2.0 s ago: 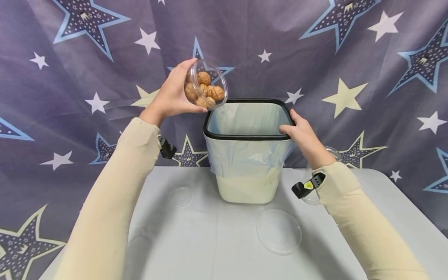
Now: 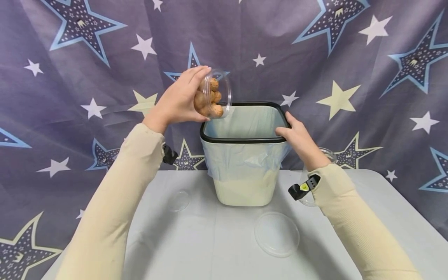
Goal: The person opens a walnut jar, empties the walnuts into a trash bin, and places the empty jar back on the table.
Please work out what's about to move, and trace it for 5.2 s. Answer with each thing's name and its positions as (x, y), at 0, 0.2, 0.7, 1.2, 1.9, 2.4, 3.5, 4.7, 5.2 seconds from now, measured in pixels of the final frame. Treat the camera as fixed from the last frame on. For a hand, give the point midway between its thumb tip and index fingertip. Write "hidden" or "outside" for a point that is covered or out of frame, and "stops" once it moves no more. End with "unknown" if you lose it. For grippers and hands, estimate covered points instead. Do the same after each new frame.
bunch of walnuts: (209, 100) (207, 102) (209, 102) (210, 100) (218, 103) (216, 102) (219, 104) (215, 106) (215, 107)

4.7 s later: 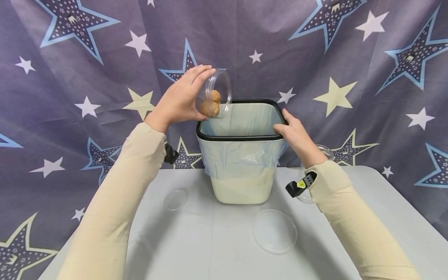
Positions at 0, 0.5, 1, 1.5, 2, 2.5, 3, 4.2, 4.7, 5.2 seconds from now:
bunch of walnuts: (211, 104) (211, 105) (209, 105) (210, 105) (212, 106) (210, 106) (220, 108) (213, 107) (218, 108) (218, 110)

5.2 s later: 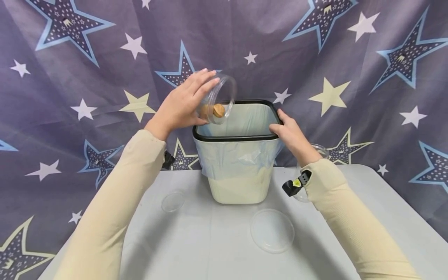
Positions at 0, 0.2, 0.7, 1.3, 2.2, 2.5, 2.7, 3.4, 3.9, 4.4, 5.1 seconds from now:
clear plastic jar: (215, 98) (211, 94) (210, 96) (209, 95) (210, 93) (214, 95) (213, 95) (213, 98) (202, 88) (161, 99) (160, 147)
left hand: (206, 100) (204, 100) (204, 101) (203, 100) (205, 98) (209, 99) (209, 100) (208, 101) (193, 93) (152, 101) (149, 148)

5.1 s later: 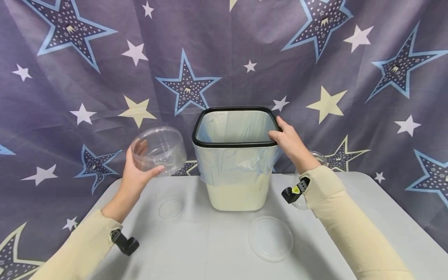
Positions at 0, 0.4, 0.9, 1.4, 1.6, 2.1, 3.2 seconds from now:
clear plastic jar: (160, 152) (173, 183) (185, 209) (192, 223) (193, 226) (194, 227) (200, 228)
left hand: (148, 153) (162, 183) (175, 203) (182, 212) (182, 216) (182, 219) (180, 225)

